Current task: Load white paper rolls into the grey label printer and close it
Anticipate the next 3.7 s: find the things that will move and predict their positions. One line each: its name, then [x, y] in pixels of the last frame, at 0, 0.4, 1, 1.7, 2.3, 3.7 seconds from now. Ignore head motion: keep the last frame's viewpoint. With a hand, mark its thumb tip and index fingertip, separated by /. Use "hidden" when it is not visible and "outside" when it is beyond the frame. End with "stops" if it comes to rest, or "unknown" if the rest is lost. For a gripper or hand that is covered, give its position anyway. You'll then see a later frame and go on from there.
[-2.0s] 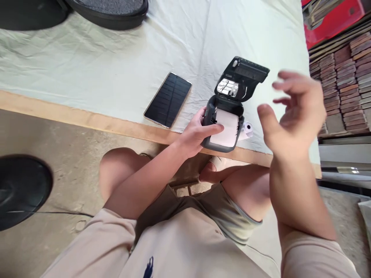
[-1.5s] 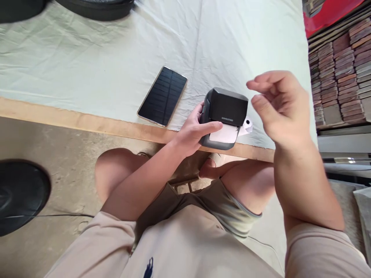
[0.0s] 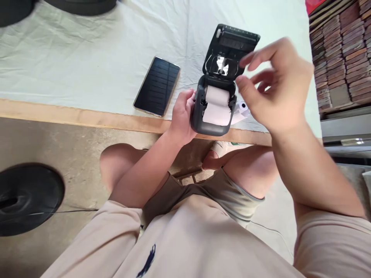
thin white paper roll with wide black core: [217, 97] [221, 102] [254, 93] [257, 92] stops
thicker white paper roll with narrow core: [242, 110] [242, 110] [242, 110] [240, 108] [249, 87] [224, 103]
left hand: [196, 80]/[206, 94] [202, 75]/[208, 95] [196, 74]/[211, 86] [199, 77]/[211, 84] [223, 100]/[211, 94] [224, 111]/[212, 95]
right hand: [228, 82]/[242, 80] [221, 108]/[213, 87] [246, 99]/[252, 88] [228, 115]/[235, 93] [231, 108]/[248, 66] [263, 87]/[270, 56]

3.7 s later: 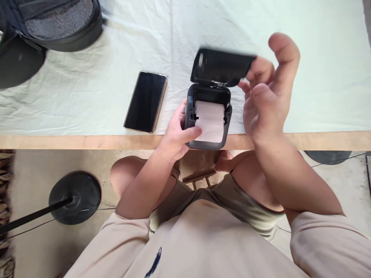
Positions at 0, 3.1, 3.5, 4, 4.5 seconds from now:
thicker white paper roll with narrow core: [210, 116] hidden hidden [203, 106] [216, 111]
left hand: [210, 126]/[201, 103] [187, 92]/[207, 91] [191, 97]/[202, 102] [193, 94]/[198, 106] [200, 101]/[204, 103]

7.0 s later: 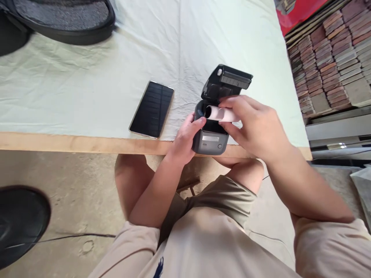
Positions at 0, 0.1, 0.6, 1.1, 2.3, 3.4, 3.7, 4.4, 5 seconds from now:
thin white paper roll with wide black core: [221, 114] [219, 114] [214, 122] hidden [214, 120] [239, 120] stops
thicker white paper roll with narrow core: hidden hidden [269, 124] [269, 124] [269, 124] [269, 124] [260, 122] [275, 113] [249, 109]
left hand: [210, 113]/[207, 115] [207, 112]/[206, 114] [214, 132]/[200, 109] [217, 135]/[200, 105] [204, 109]/[201, 119] [202, 113]/[206, 116] [202, 113]/[209, 118] [206, 114]/[206, 117] [208, 114]/[210, 116]
right hand: [224, 121]/[217, 107] [227, 116]/[216, 108] [224, 126]/[227, 118] unknown

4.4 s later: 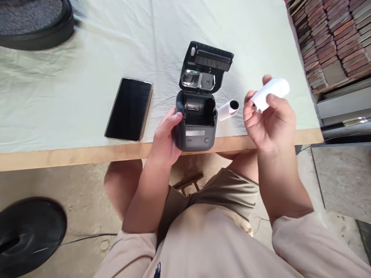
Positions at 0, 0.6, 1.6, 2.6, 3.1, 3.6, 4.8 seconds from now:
grey label printer: [197, 120] [197, 119] [195, 123] [190, 119] [192, 118] [190, 120] [189, 121]
thicker white paper roll with narrow core: [270, 94] [229, 95] [197, 112] [191, 115] [194, 119] hidden [186, 115]
left hand: [184, 109]/[185, 112] [185, 108]/[190, 109] [188, 110]/[189, 109] [180, 107]/[184, 109] [199, 133]/[188, 109] [170, 108]/[181, 107] [173, 100]/[181, 115]
right hand: [267, 93]/[269, 83] [217, 113]/[221, 75] [196, 117]/[205, 107] [202, 125]/[202, 127] [193, 112]/[198, 86] [170, 86]/[174, 90] [194, 98]/[204, 105]

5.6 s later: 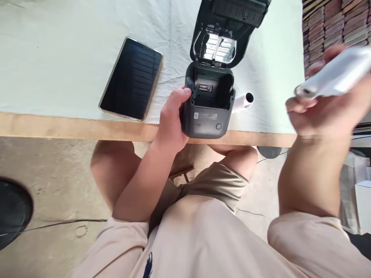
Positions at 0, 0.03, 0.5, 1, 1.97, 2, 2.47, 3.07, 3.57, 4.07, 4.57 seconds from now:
thin white paper roll with wide black core: [243, 101] [243, 101] [243, 101] [238, 100] [219, 95] [217, 97] [208, 103] hidden hidden [206, 94] [244, 57]
thicker white paper roll with narrow core: [333, 75] [314, 76] [259, 104] stops
left hand: [194, 79]/[201, 93] [195, 78]/[202, 94] [194, 72]/[202, 95] [200, 77]/[198, 96] [200, 87]/[201, 89] [200, 86]/[202, 89] [216, 105]/[203, 94] [211, 90]/[204, 91] [195, 87]/[203, 91] [199, 86]/[199, 93] [205, 91]/[204, 92]
right hand: [325, 73]/[303, 50] [305, 82]/[292, 64] [265, 107]/[279, 89] unknown

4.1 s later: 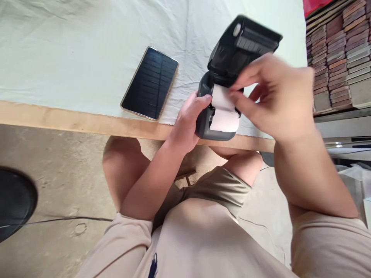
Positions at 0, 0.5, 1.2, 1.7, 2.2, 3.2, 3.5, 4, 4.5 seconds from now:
thin white paper roll with wide black core: [224, 97] [256, 70] [247, 102] stops
thicker white paper roll with narrow core: [267, 110] [267, 110] [267, 110] [268, 107] [276, 88] [225, 93] [224, 93] [225, 100] [225, 105]
left hand: [213, 91]/[213, 98] [219, 96]/[217, 96] [226, 86]/[220, 95] [224, 90]/[217, 96] [229, 94]/[216, 94] [223, 96]/[215, 95] [228, 94]/[217, 94] [226, 89]/[216, 96] [227, 117]/[214, 99]
right hand: [228, 94]/[236, 89] [247, 96]/[253, 69] [256, 112]/[274, 90] [256, 109]/[280, 90] [248, 103]/[253, 75] [221, 100]/[221, 97] [223, 99]/[223, 97] [237, 110]/[225, 113] [280, 37]/[264, 15]

